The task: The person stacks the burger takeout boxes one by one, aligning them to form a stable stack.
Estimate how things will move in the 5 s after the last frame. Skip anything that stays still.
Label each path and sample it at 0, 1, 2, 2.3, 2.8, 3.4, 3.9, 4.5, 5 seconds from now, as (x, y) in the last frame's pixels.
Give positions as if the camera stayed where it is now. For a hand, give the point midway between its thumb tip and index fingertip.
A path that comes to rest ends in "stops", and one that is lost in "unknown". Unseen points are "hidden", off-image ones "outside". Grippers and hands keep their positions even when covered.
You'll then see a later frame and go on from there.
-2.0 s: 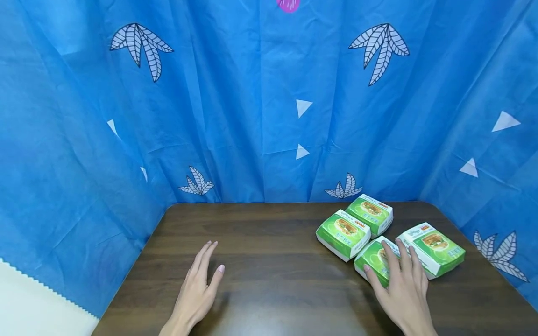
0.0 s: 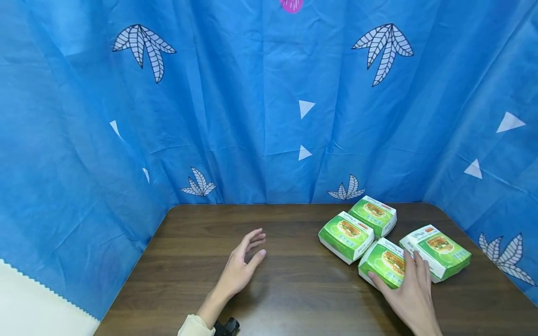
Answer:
green and white burger box: (385, 264) (385, 265) (386, 265) (387, 264) (385, 263) (386, 257) (382, 252) (374, 246) (362, 245)
right hand: (392, 264) (395, 264) (391, 265) (391, 266) (391, 264) (389, 259) (385, 255) (375, 249) (362, 249)

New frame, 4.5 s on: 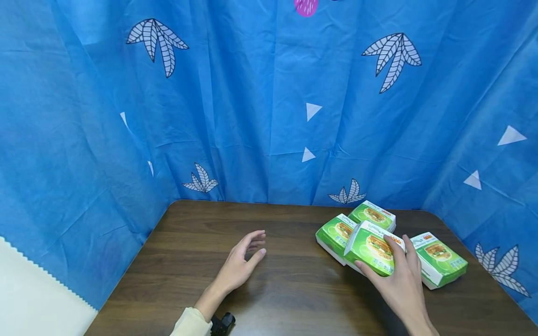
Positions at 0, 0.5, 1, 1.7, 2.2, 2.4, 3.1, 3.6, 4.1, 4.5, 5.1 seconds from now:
green and white burger box: (374, 249) (362, 247) (348, 248) (331, 252) (320, 255) (315, 258) (303, 264) (298, 266) (296, 268) stops
left hand: (265, 243) (265, 243) (266, 244) (266, 245) (268, 246) (268, 246) (274, 254) (278, 260) (281, 263) stops
right hand: (375, 253) (363, 251) (347, 252) (329, 254) (317, 258) (312, 260) (298, 267) (294, 267) stops

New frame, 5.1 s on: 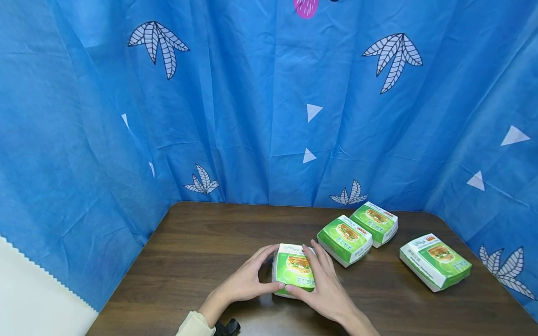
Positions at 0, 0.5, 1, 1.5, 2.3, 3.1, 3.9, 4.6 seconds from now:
green and white burger box: (345, 240) (345, 240) (345, 240) (345, 240) (344, 240) (345, 240) (344, 237) (340, 230)
right hand: (294, 268) (305, 254) (326, 242) (342, 238) (353, 240) (354, 243) (354, 240) (350, 235)

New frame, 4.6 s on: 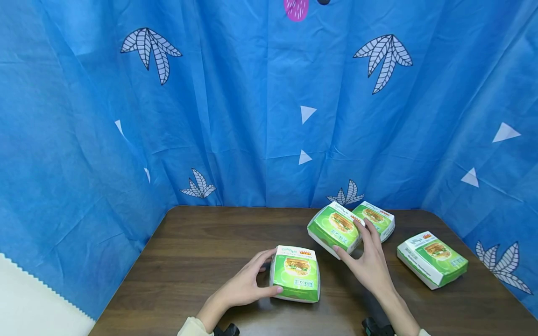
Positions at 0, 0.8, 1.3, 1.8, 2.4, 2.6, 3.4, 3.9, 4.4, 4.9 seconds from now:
green and white burger box: (335, 230) (331, 227) (323, 233) (316, 239) (303, 249) (301, 252) (298, 257) stops
right hand: (347, 235) (342, 234) (336, 238) (328, 243) (318, 251) (314, 254) (310, 259) stops

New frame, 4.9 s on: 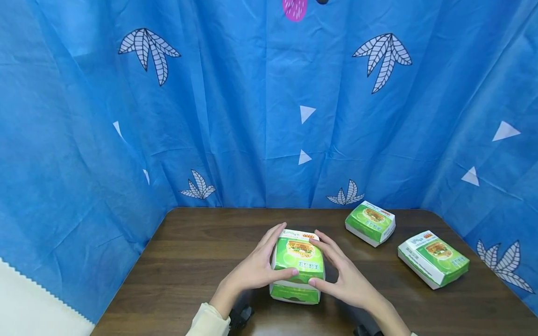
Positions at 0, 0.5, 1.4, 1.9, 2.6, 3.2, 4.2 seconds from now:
right hand: (309, 261) (309, 262) (308, 261) (313, 255) (331, 237) (353, 229) (385, 222)

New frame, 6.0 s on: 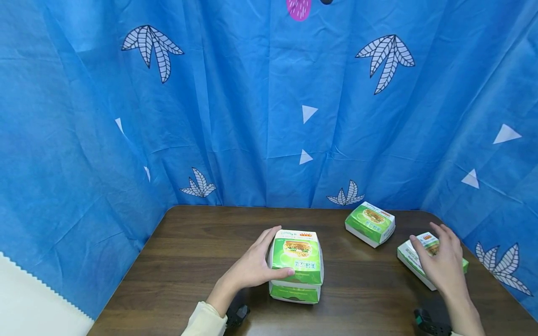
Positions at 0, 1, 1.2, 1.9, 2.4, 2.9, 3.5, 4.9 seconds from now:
green and white burger box: (432, 259) (432, 259) (432, 260) (431, 259) (430, 259) (429, 258) (427, 254) (421, 237)
right hand: (430, 231) (435, 243) (434, 246) (435, 252) (434, 252) (435, 251) (434, 246) (430, 230)

